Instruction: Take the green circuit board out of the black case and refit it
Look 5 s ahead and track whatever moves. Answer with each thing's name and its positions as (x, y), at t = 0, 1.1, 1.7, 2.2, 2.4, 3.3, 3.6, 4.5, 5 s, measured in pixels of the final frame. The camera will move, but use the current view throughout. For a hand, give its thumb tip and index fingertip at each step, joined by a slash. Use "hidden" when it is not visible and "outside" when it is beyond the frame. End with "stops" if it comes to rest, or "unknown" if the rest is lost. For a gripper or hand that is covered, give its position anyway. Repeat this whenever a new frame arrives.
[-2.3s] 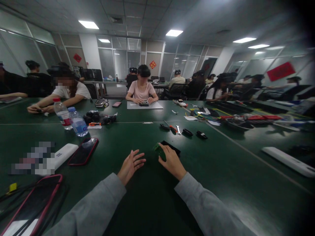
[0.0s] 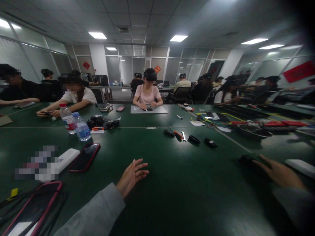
green circuit board: hidden (233, 155) (143, 162) (142, 163) (142, 164) hidden hidden (141, 164) (142, 164)
black case: hidden (231, 158) (145, 166) (144, 165) (144, 163) (148, 167) (149, 167) (158, 158) (160, 158)
left hand: (135, 159)/(141, 160) (138, 160)/(142, 159) (143, 163)/(141, 156) (141, 163)/(138, 154) (141, 163)/(139, 152) (145, 166)/(145, 159) (145, 166)/(145, 160) (139, 158)/(142, 159) (139, 160)/(142, 159)

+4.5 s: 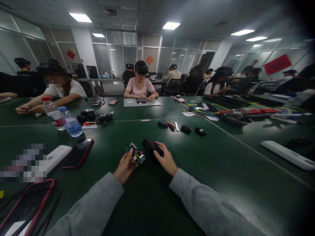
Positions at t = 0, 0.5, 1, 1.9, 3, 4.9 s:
green circuit board: (136, 155) (137, 155) (137, 154) (142, 155) (159, 138) (238, 142)
black case: (153, 147) (154, 148) (152, 150) (152, 150) (152, 150) (231, 146)
left hand: (133, 150)/(137, 150) (134, 151)/(137, 150) (134, 151)/(137, 150) (137, 155)/(138, 150) (134, 152)/(137, 146) (134, 153)/(139, 149)
right hand: (155, 151)/(156, 142) (160, 146)/(157, 145) (160, 152)/(160, 140) (151, 154)/(144, 151) (156, 143)/(159, 136) (231, 139)/(241, 139)

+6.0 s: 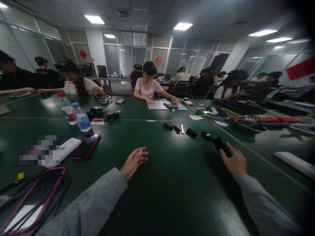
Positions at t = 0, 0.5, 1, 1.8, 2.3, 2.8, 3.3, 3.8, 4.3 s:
green circuit board: (224, 146) (143, 160) (144, 160) hidden hidden (143, 156) (146, 156) (145, 156) (142, 154)
black case: (221, 147) (145, 164) (147, 160) (147, 158) (150, 156) (154, 155) (157, 154) stops
right hand: (220, 150)/(228, 144) (148, 169)/(145, 155) (151, 162)/(150, 154) (146, 166)/(150, 150) (146, 164)/(152, 151) (150, 161)/(156, 149) (160, 152)/(159, 147) stops

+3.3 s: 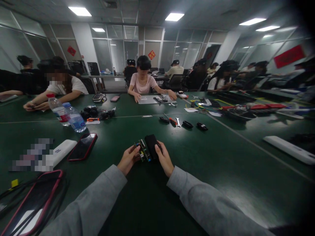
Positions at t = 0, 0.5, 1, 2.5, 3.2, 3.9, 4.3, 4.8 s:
green circuit board: (143, 151) (142, 151) (139, 148) (137, 147) (141, 151) (143, 155) (162, 135) (151, 147)
left hand: (139, 148)/(140, 145) (139, 148)/(140, 145) (135, 145)/(138, 144) (137, 148)/(137, 145) (138, 151)/(139, 144) (143, 159)/(144, 150) (134, 146)/(138, 143) (130, 144)/(134, 144)
right hand: (157, 145)/(155, 141) (159, 144)/(156, 141) (157, 145)/(154, 143) (141, 161)/(138, 147) (148, 153)/(144, 147) (141, 164)/(142, 151) (159, 139)/(164, 130) (151, 153)/(151, 142)

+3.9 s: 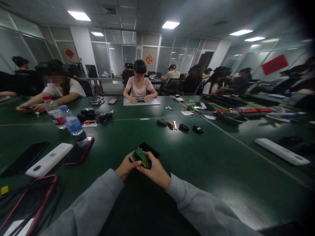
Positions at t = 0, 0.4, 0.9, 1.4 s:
green circuit board: (141, 158) (159, 137) (149, 150) (200, 135)
black case: (150, 150) (150, 150) (150, 150) (196, 139)
left hand: (141, 162)/(142, 152) (132, 149)/(136, 146) (128, 146)/(132, 146) (129, 146)/(133, 146)
right hand: (139, 167)/(140, 153) (156, 141)/(162, 133) (149, 155)/(149, 144) (198, 141)/(204, 134)

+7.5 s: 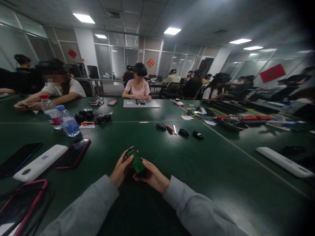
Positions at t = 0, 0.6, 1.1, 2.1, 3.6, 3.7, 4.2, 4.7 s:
black case: (138, 163) (140, 162) (139, 162) (144, 156) (150, 156) stops
left hand: (132, 156)/(131, 148) (135, 159)/(136, 154) (135, 160)/(136, 154) (126, 153)/(134, 153) (124, 152)/(134, 152) (125, 152)/(133, 152) (126, 154)/(133, 153) (126, 154)/(133, 156)
right hand: (144, 163)/(138, 158) (138, 171)/(142, 153) (139, 170)/(141, 153) (144, 163)/(148, 148) (154, 153)/(153, 150) (157, 153)/(157, 147) (134, 171)/(131, 156) (140, 164)/(144, 148)

